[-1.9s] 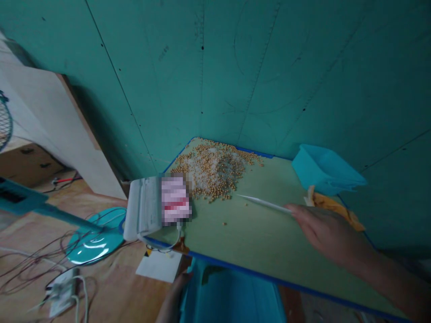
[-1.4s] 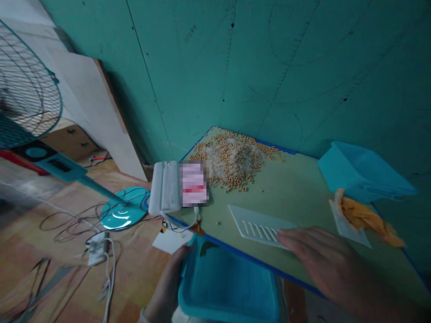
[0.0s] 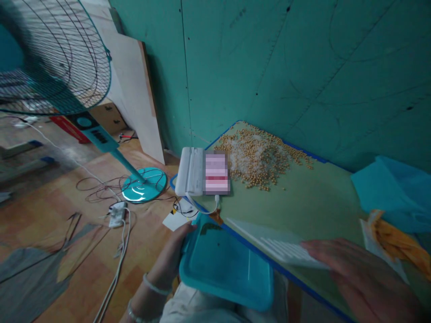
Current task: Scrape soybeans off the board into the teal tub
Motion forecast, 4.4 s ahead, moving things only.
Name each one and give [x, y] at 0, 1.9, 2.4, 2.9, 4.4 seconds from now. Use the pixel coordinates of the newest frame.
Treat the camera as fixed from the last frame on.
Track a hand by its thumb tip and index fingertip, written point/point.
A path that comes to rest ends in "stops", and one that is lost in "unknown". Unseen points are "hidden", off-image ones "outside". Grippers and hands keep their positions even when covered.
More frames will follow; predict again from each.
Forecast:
white slotted plastic scraper: [277, 246] [279, 248] [280, 280] [282, 256] [273, 273]
teal plastic tub: [226, 265] [239, 279] [236, 282] [246, 285] [244, 291]
left hand: [196, 224]/[200, 220] [210, 234]/[215, 227] [213, 235]/[220, 228] stops
right hand: [335, 274]/[307, 256] [323, 289]/[293, 270] outside/[296, 309] [334, 282]/[309, 271] [333, 309]/[304, 295]

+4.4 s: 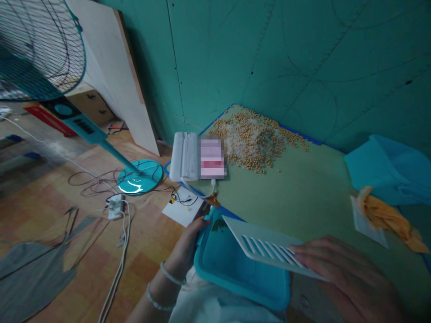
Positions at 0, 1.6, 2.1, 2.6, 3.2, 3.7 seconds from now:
white slotted plastic scraper: [268, 247] [292, 179] [291, 179] [284, 176] [281, 176] [279, 181]
right hand: [322, 272]/[296, 263] [320, 192]/[311, 186] [319, 193]/[311, 186] [306, 187]/[300, 182] [304, 191]/[300, 185] [306, 195]/[298, 190]

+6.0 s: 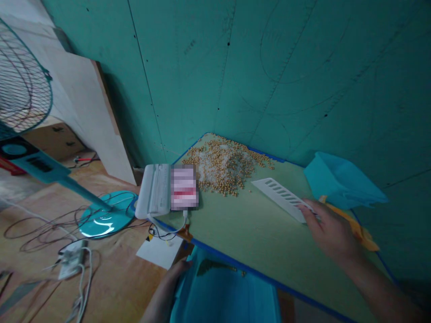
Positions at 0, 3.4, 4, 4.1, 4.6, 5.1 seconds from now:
white slotted plastic scraper: [283, 198] [245, 262] [250, 240] [247, 236] [260, 206] [257, 204]
teal plastic tub: [228, 293] hidden [223, 282] [224, 283] [223, 285] [224, 293]
right hand: [303, 210]/[298, 204] [280, 285]/[267, 280] [273, 249]/[266, 245] [271, 245]/[262, 243] [277, 214]/[267, 209] [273, 212]/[264, 208]

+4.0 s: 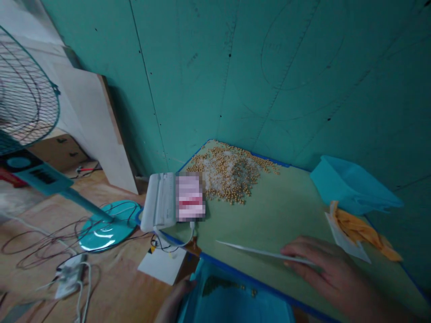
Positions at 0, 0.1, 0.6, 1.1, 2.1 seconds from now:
white slotted plastic scraper: [264, 253] [261, 248] [271, 214] [267, 212] [267, 213]
teal plastic tub: [234, 300] [236, 301] [235, 304] [236, 313] [235, 318]
right hand: [291, 262]/[282, 259] [289, 259]/[278, 256] [291, 223]/[279, 218] [286, 221]/[275, 216] [287, 224]/[279, 220]

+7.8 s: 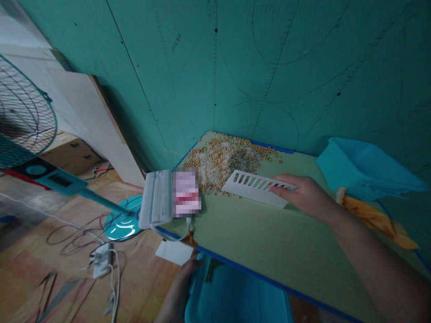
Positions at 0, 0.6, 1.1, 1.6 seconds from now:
white slotted plastic scraper: [257, 188] [257, 190] [256, 191] [255, 197]
right hand: [272, 190]/[265, 187] [271, 190]/[264, 189] [271, 191]/[263, 187] [272, 200]/[268, 200]

